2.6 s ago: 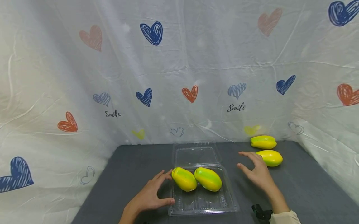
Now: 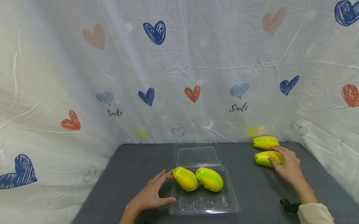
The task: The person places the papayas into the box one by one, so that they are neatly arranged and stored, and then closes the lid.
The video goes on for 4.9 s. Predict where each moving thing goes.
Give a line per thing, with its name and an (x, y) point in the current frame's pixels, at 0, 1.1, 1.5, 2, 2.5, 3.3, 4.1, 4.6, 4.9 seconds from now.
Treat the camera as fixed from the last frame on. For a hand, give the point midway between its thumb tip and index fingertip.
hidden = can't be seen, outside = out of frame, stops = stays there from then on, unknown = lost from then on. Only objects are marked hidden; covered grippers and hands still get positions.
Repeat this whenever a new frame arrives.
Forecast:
yellow-green papaya: (269, 159) (269, 159) (269, 159) (269, 160) (268, 161) (268, 162) (267, 163) (264, 163) (261, 163)
right hand: (269, 153) (270, 156) (270, 155) (269, 156) (267, 158) (266, 159) (264, 160) (261, 161) (259, 161)

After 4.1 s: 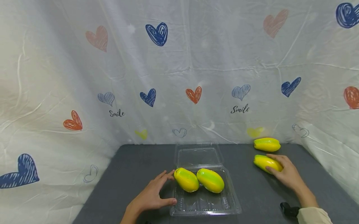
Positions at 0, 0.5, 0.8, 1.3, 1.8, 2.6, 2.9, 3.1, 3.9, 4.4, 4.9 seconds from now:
yellow-green papaya: (268, 164) (265, 165) (263, 165) (260, 164) (254, 166) (247, 164) (243, 164) (241, 164) (231, 166) (219, 172) (208, 180)
right hand: (265, 162) (262, 163) (260, 163) (257, 162) (251, 163) (244, 163) (241, 162) (239, 162) (229, 164) (218, 170) (207, 178)

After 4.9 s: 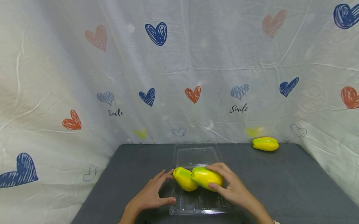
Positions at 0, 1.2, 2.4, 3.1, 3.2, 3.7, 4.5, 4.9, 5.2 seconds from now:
yellow-green papaya: (207, 179) (187, 192) (186, 198) stops
right hand: (206, 177) (185, 190) (185, 196) (190, 191) (191, 188) (199, 180) (220, 170) (234, 165) (244, 162)

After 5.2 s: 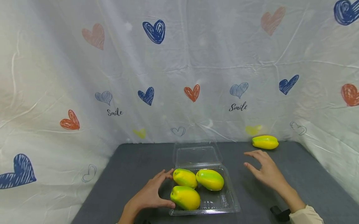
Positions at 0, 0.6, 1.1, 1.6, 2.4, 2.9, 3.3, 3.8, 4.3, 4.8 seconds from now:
right hand: (243, 161) (258, 154) (264, 150) (264, 144) (264, 142) (266, 145) (264, 147) (263, 148) stops

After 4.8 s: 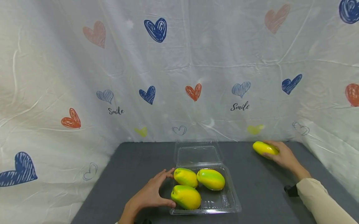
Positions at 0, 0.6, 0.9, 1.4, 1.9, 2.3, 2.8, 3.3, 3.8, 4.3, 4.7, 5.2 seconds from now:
yellow-green papaya: (266, 149) (261, 152) (258, 153) (251, 154) (245, 154) (239, 156) (238, 156) (234, 157) (224, 166) (214, 185) (212, 192) (213, 195)
right hand: (263, 148) (258, 151) (255, 152) (248, 152) (243, 153) (238, 155) (237, 155) (233, 156) (223, 164) (210, 183) (207, 191) (210, 195)

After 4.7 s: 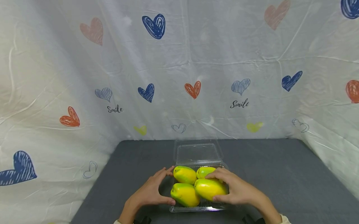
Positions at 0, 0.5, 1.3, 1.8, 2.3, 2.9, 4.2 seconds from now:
clear plastic box lid: (197, 151) (197, 151) (197, 151) (197, 151) (197, 151) (198, 151) (197, 141)
right hand: (207, 189) (209, 193) (215, 183) (225, 160) (226, 155) (220, 152) (220, 143)

